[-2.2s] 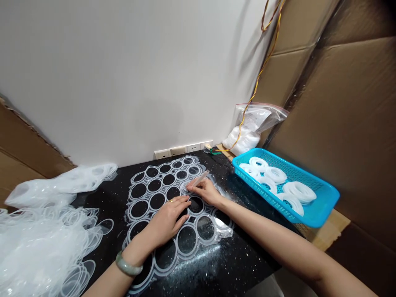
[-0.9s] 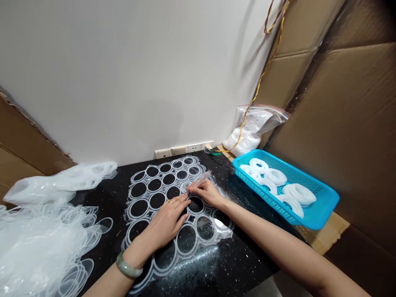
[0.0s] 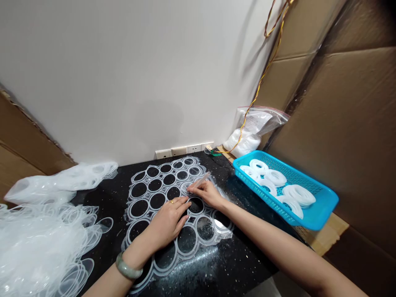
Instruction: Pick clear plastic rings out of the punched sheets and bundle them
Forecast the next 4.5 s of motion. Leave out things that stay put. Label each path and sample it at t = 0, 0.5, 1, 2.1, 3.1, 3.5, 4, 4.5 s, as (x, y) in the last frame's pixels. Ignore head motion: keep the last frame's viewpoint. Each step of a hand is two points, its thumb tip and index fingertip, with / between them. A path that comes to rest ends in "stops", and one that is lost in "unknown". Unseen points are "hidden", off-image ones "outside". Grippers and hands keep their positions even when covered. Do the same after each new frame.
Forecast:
thin flat metal tool: (202, 179) (201, 181) (201, 181) (195, 187) (56, 197) (133, 178) (191, 164) (189, 166)
small clear plastic scrap: hidden hidden hidden (186, 194) (48, 209) hidden hidden hidden
right hand: (188, 189)/(188, 191) (188, 190)/(187, 193) (187, 189)/(187, 193) (186, 192)/(185, 195) (50, 216)/(54, 212) unknown

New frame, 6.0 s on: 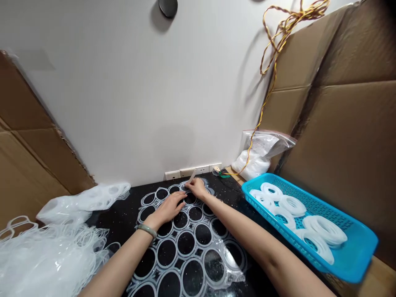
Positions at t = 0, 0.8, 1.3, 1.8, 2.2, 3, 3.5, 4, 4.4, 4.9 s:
thin flat metal tool: (192, 177) (192, 180) (192, 178) (204, 173) (205, 176) (205, 176) (199, 183) (217, 161) (218, 173) (217, 174)
small clear plastic scrap: hidden hidden hidden hidden hidden hidden (196, 184) (212, 166) (203, 177) (200, 177)
left hand: (185, 203)/(189, 197) (185, 204)/(189, 197) (184, 204)/(189, 197) (189, 198)/(192, 196) (196, 197)/(201, 192) (195, 198)/(200, 193) (195, 198)/(200, 193) (194, 198)/(200, 193) (191, 175)/(188, 173) (193, 173)/(191, 171)
right hand: (185, 185)/(185, 187) (185, 187)/(183, 188) (188, 177)/(188, 181) (198, 177)/(198, 179) (196, 182)/(196, 184) (196, 183)/(196, 185) (196, 185)/(194, 187) (211, 162)/(210, 165) (207, 175)/(205, 179) (206, 174)/(204, 176)

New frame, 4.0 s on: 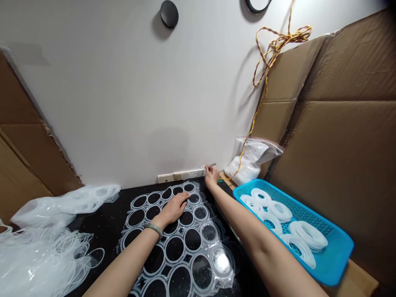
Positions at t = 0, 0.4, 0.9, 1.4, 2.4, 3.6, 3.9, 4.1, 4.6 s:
thin flat metal tool: (211, 166) (211, 178) (210, 178) (205, 184) (237, 244) (243, 268) (231, 245) (235, 209) (227, 218)
small clear plastic scrap: (205, 170) (196, 181) (193, 180) (186, 193) hidden hidden hidden hidden hidden
small clear plastic scrap: hidden hidden hidden hidden hidden (224, 261) (221, 242) (228, 204) hidden
left hand: (187, 202)/(192, 197) (184, 179)/(182, 177) (187, 177)/(184, 175) (186, 188)/(185, 185) (124, 259)/(131, 243) outside outside outside (214, 280)/(222, 259)
right hand: (205, 166)/(203, 169) (200, 179)/(198, 183) (199, 178)/(197, 180) (189, 189)/(186, 191) (227, 267)/(226, 265) (230, 271)/(223, 272) (225, 237)/(221, 238) (229, 207)/(224, 208) (213, 232)/(212, 237)

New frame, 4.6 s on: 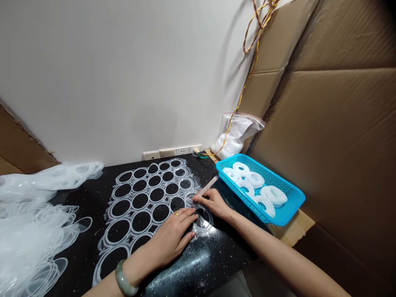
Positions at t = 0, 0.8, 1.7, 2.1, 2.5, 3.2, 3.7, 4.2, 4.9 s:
thin flat metal tool: (207, 186) (206, 192) (191, 178) (197, 174) (197, 175) (191, 182) (198, 155) (191, 165) (191, 165)
small clear plastic scrap: hidden hidden (186, 179) hidden hidden hidden (192, 155) hidden hidden
left hand: (192, 233)/(200, 217) (192, 235)/(200, 219) (193, 237)/(201, 223) (186, 207)/(191, 198) (186, 207)/(192, 198) (186, 209)/(191, 199) (187, 211)/(191, 200) (182, 193)/(184, 183) (182, 194)/(184, 184)
right hand: (194, 197)/(194, 202) (192, 200)/(193, 204) (189, 178)/(187, 179) (185, 183)/(185, 185) (185, 183)/(185, 185) (185, 185)/(183, 187) (191, 158)/(189, 160) (180, 171)/(180, 175) (180, 172)/(179, 174)

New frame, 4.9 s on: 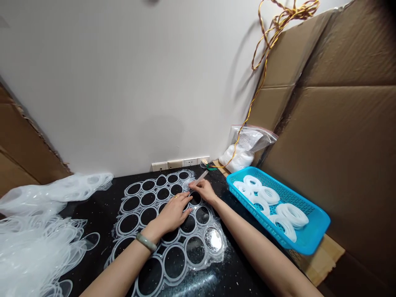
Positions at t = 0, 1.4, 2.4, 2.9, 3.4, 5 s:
thin flat metal tool: (200, 178) (193, 176) (205, 189) (213, 194) (224, 194) (213, 144)
small clear plastic scrap: hidden (190, 175) (186, 211) (41, 247) hidden hidden
left hand: (192, 209)/(194, 198) (191, 210)/(194, 199) (183, 209)/(183, 198) (40, 251)/(48, 241) (56, 209)/(58, 205) unknown
right hand: (189, 185)/(188, 187) (190, 175)/(189, 179) (190, 200)/(186, 202) (197, 202)/(194, 203) (206, 189)/(201, 186) (201, 151)/(205, 144)

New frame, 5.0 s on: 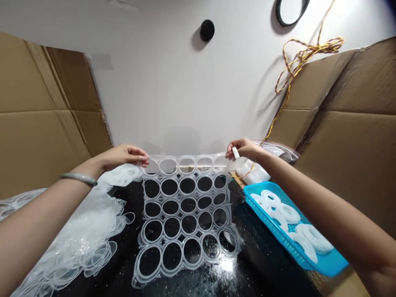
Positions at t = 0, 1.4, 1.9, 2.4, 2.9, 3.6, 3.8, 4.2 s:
clear punched plastic ring sheet: (187, 216) (190, 181) (189, 159) (187, 215) stops
thin flat metal tool: (236, 153) (239, 122) (244, 147) (249, 257) (227, 194) (209, 176) (210, 176) (212, 173)
right hand: (225, 158)/(229, 153) (229, 123)/(235, 119) (231, 148)/(237, 146) (241, 242)/(242, 246) (220, 188)/(224, 190) (210, 176)/(208, 174) (213, 176)/(212, 174) (216, 173)/(213, 172)

